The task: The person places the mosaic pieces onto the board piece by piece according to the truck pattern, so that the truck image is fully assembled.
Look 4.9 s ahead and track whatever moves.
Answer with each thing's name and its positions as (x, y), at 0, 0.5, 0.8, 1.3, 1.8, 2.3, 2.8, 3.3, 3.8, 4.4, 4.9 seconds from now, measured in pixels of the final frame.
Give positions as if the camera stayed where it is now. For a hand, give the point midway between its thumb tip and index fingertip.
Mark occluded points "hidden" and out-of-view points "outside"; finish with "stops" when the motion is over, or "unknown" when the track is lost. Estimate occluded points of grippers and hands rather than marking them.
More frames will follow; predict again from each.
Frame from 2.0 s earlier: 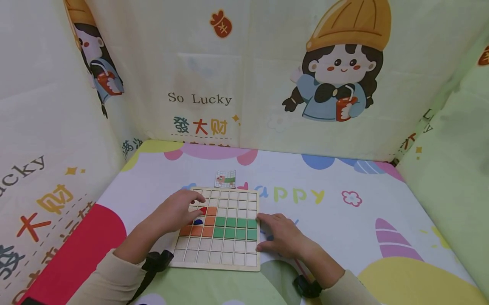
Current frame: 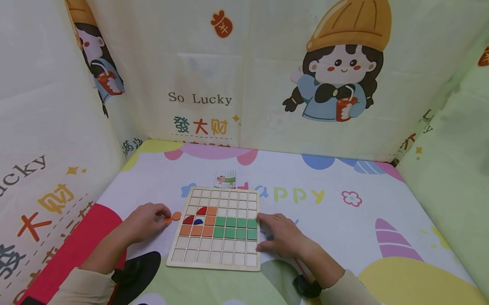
orange round mosaic piece: (168, 221) (165, 223) (164, 226) (174, 232) (183, 238) (191, 241) stops
left hand: (167, 226) (163, 228) (163, 232) (174, 238) (185, 243) (192, 246) stops

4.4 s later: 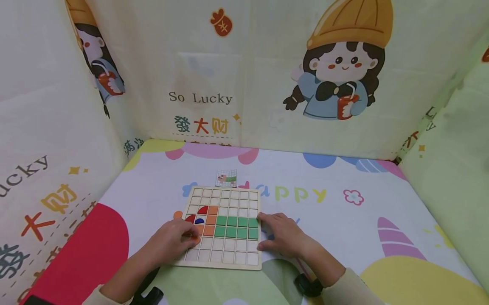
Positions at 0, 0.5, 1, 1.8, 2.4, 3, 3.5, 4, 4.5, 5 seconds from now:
orange round mosaic piece: (178, 215) (178, 215) (178, 215) (178, 215) (179, 215) (178, 215) (178, 217) (177, 215) (185, 213) (210, 226)
left hand: (197, 244) (195, 246) (196, 247) (173, 220) (174, 220) (177, 219) (176, 221) (175, 219) (184, 219) (209, 230)

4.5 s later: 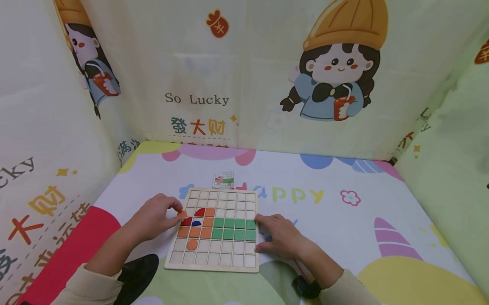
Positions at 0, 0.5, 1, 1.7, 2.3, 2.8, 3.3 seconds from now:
orange round mosaic piece: (182, 215) (207, 228) (227, 241) (236, 248) stops
left hand: (181, 221) (207, 232) (227, 245) (238, 252) (237, 249) (236, 247) (227, 238)

